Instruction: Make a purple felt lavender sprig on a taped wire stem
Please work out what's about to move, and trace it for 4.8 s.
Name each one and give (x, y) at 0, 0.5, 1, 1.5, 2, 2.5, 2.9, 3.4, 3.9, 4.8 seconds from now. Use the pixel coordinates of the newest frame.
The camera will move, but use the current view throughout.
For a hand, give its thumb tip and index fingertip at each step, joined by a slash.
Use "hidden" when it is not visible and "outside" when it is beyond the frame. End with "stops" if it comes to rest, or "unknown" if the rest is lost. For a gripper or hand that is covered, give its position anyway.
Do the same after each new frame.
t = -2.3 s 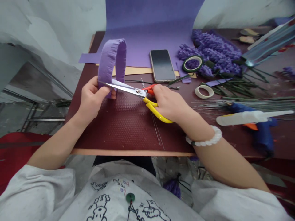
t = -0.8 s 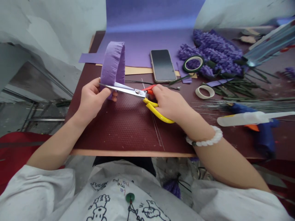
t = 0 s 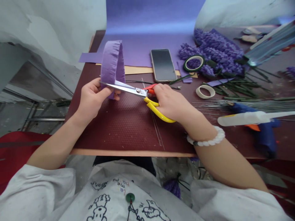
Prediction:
fringed purple felt strip: (110, 66) (111, 70) (111, 70) (112, 72) (112, 73) (112, 72) (110, 73) (111, 72) (111, 73) (108, 71)

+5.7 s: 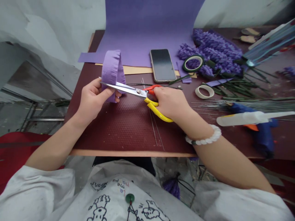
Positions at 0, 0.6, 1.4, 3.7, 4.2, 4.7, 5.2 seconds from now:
fringed purple felt strip: (111, 72) (109, 73) (111, 72) (111, 78) (111, 78) (110, 76) (106, 69)
left hand: (117, 88)/(114, 89) (113, 88)/(112, 87) (118, 87)/(114, 89) (115, 90)/(114, 88) (115, 90)/(114, 88) (116, 89)/(114, 87) (113, 84)/(110, 86)

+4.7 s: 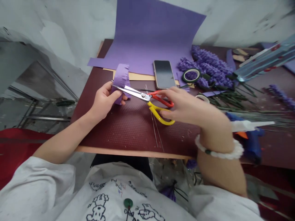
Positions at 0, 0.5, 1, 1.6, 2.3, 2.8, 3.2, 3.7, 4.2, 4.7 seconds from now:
fringed purple felt strip: (120, 80) (118, 74) (123, 77) (122, 78) (122, 78) stops
left hand: (124, 92)/(122, 90) (123, 87)/(119, 89) (126, 91)/(122, 91) (125, 92)/(123, 92) (127, 91)/(124, 92) (126, 93)/(125, 96) (124, 93)/(122, 91) stops

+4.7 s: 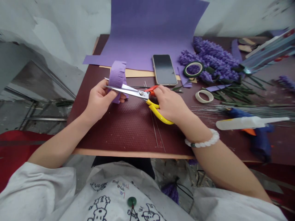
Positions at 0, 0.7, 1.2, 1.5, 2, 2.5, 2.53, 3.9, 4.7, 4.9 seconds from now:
left hand: (121, 90)/(118, 89) (121, 89)/(117, 90) (120, 91)/(118, 90) (123, 92)/(120, 91) (122, 92)/(120, 92) (115, 88)/(113, 88) (115, 88)/(113, 88) (121, 91)/(118, 90) (118, 91)/(116, 89) (121, 91)/(118, 89)

